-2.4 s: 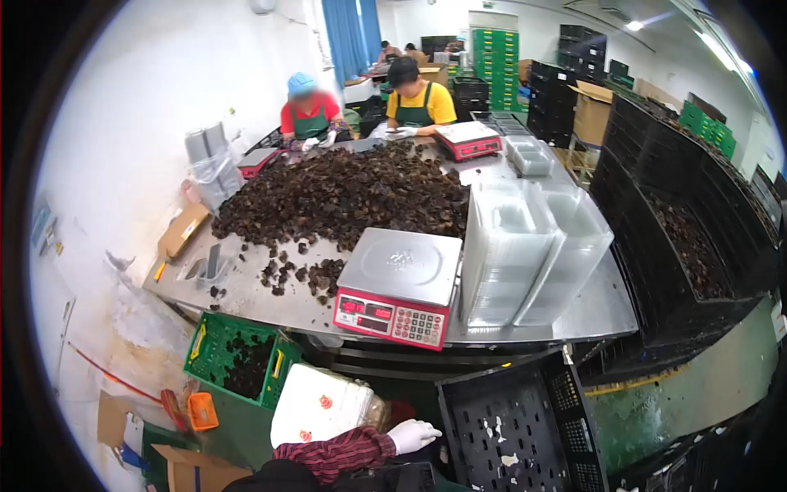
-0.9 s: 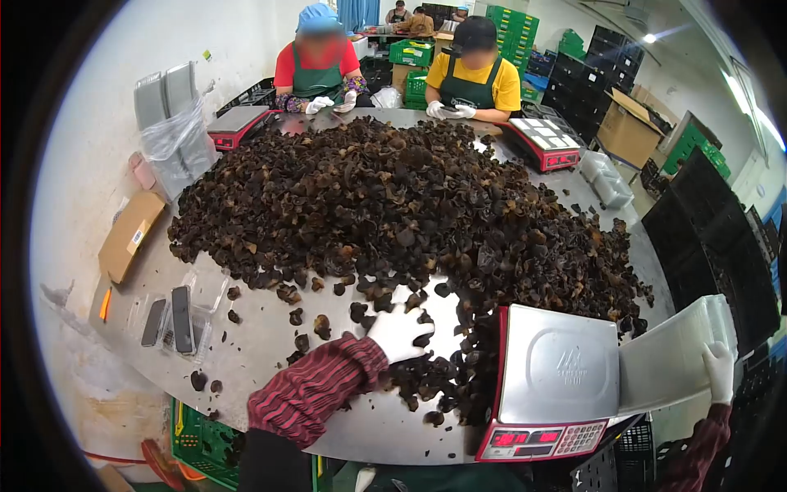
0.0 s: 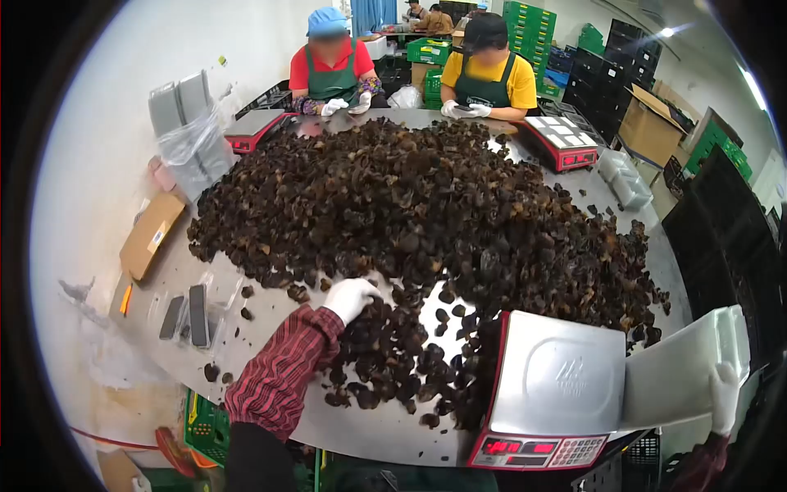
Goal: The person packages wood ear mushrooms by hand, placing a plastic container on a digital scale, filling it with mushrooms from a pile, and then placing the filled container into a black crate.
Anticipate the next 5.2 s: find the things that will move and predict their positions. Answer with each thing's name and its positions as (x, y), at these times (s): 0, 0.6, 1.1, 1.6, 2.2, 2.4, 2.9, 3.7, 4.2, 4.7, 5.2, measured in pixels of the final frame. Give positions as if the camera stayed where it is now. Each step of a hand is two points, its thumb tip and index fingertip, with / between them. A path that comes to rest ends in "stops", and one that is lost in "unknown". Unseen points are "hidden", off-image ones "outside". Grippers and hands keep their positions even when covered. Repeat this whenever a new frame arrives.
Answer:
clear plastic clamshell container: hidden (731, 324) (653, 342) (561, 383) (563, 365) (554, 374) stops
handful of wood ear mushrooms: hidden hidden hidden (354, 326) (559, 393) (554, 401) stops
left hand: (371, 301)/(377, 294) (236, 419)/(237, 408) (305, 407)/(299, 383) (355, 333)/(357, 325) (546, 409)/(564, 399) (500, 391)/(511, 381) (399, 341)/(407, 332) (400, 334)/(403, 329) (410, 344)/(408, 335) (287, 377)/(284, 372) (400, 396)/(402, 381)
right hand: (713, 371)/(713, 380) (718, 355)/(727, 363) (614, 429)/(619, 422) (622, 422)/(626, 418) (579, 412)/(582, 408) (587, 408)/(585, 409) (553, 429)/(554, 421) (385, 452)/(394, 453) stops

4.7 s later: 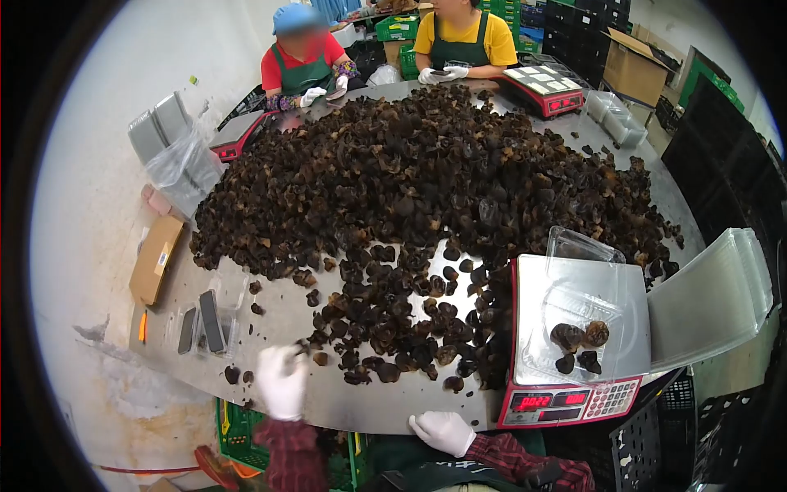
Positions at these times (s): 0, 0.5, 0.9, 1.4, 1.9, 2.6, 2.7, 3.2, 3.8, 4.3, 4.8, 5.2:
clear plastic clamshell container: (580, 314) (580, 314) (580, 314) (580, 314) (580, 314) (576, 317) (568, 316) (564, 316) (564, 318) (575, 322) (582, 324) (582, 326)
left hand: (300, 360)/(296, 355) (417, 362)/(416, 346) (410, 352)/(406, 345) (328, 377)/(315, 344) (409, 333)/(403, 325) (584, 370)/(603, 343) (577, 373)/(601, 340) (391, 302)/(385, 277) (532, 330)/(530, 310) (572, 333)/(581, 316) (571, 312)/(569, 305) (590, 305)/(591, 298)
right hand: (416, 425)/(417, 423) (416, 424)/(420, 423) (414, 424)/(419, 423) (413, 422)/(422, 426) (418, 427)/(421, 426) (610, 352)/(615, 345) (607, 349)/(609, 341) (623, 344)/(618, 346) (606, 340)/(609, 336) (623, 335)/(635, 328) (602, 336)/(608, 332) (613, 337)/(614, 338)

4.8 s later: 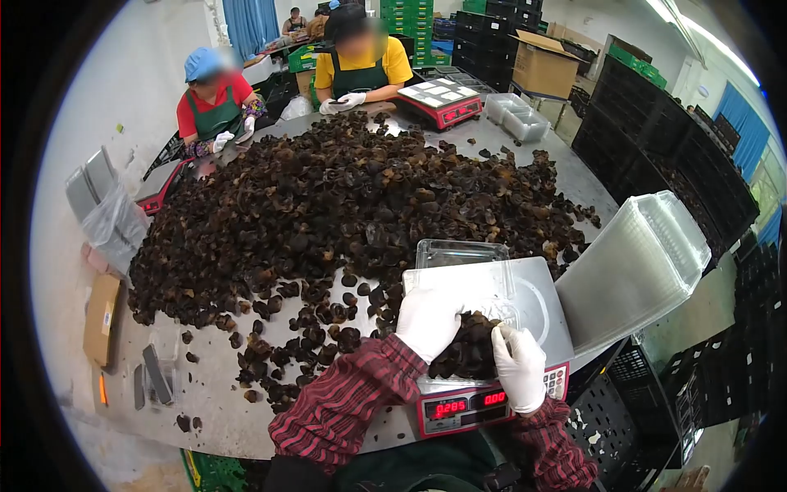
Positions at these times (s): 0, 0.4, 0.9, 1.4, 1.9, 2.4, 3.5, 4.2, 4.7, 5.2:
clear plastic clamshell container: (470, 327) (471, 328) (461, 328) (456, 329) (437, 334) (461, 324) (452, 325) (457, 326) (455, 326) (460, 331)
left hand: (460, 317)/(456, 311) (469, 308)/(468, 302) (275, 360)/(274, 353) (205, 453)/(195, 444) (347, 403)/(343, 378) (390, 358)/(383, 342) (281, 343)/(278, 342) (443, 310)/(448, 284) (424, 359)/(416, 305) (413, 336)/(411, 303)
right hand: (494, 335)/(500, 330) (506, 335)/(509, 335) (524, 329)/(522, 338) (517, 346)/(511, 346) (455, 370)/(453, 370) (505, 340)/(514, 325) (521, 329)/(524, 323) (511, 342)/(519, 333) (509, 359)/(512, 349) (524, 353)/(522, 362)

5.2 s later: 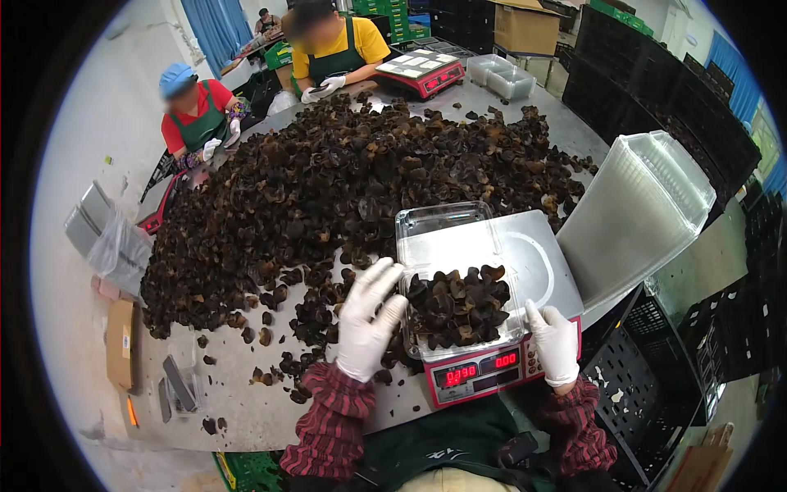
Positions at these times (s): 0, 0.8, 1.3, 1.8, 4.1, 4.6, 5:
clear plastic clamshell container: (457, 293) (465, 305) (458, 307) (582, 343) hidden hidden hidden
left hand: (407, 302)/(400, 269) (403, 328)/(402, 314) (411, 348)/(404, 326) (430, 378)/(437, 362) unknown
right hand: (528, 311)/(528, 320) (541, 313)/(521, 346) (516, 333)/(507, 339) (639, 352)/(639, 363) unknown

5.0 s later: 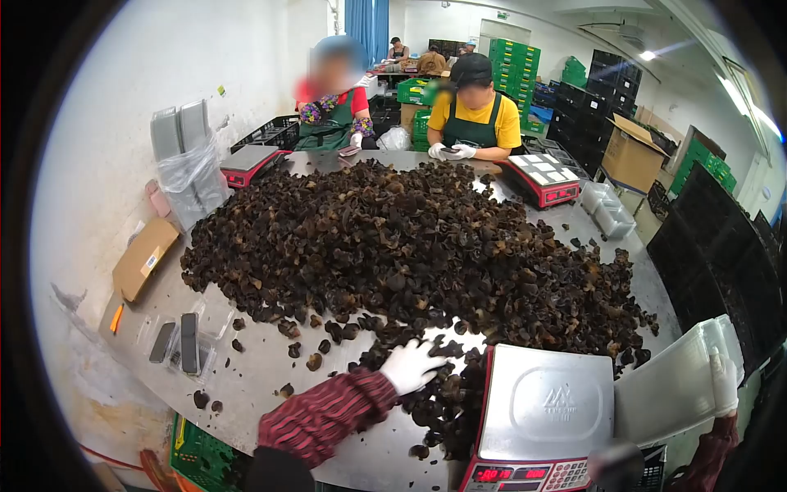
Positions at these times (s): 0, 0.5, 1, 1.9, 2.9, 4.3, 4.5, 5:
left hand: (434, 374)/(442, 362) (432, 301)/(435, 276) (370, 356)/(380, 339) (345, 306)/(349, 291) (369, 404)/(369, 373) (436, 358)/(433, 344) (426, 386)/(420, 375) (361, 399)/(359, 392)
right hand: (714, 353)/(710, 371) (716, 355)/(710, 375) (717, 368)/(713, 363) (778, 327)/(772, 324) (707, 356)/(710, 368) stops

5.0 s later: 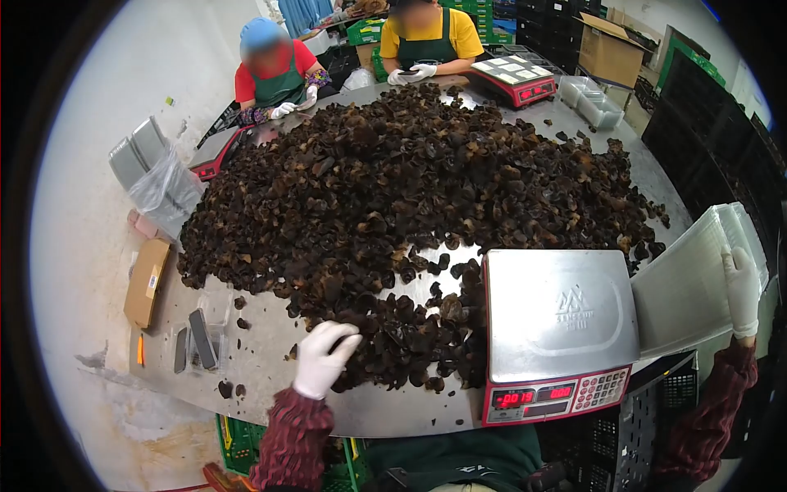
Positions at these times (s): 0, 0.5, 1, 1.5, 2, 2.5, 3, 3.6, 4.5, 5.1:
left hand: (352, 340)/(349, 334) (287, 383)/(281, 363) (425, 299)/(433, 290) (272, 405)/(264, 384) (386, 321)/(386, 293) (397, 258)/(402, 251) (291, 358)/(287, 353) (336, 289)/(334, 274) (378, 323)/(373, 308) (263, 398)/(260, 389)

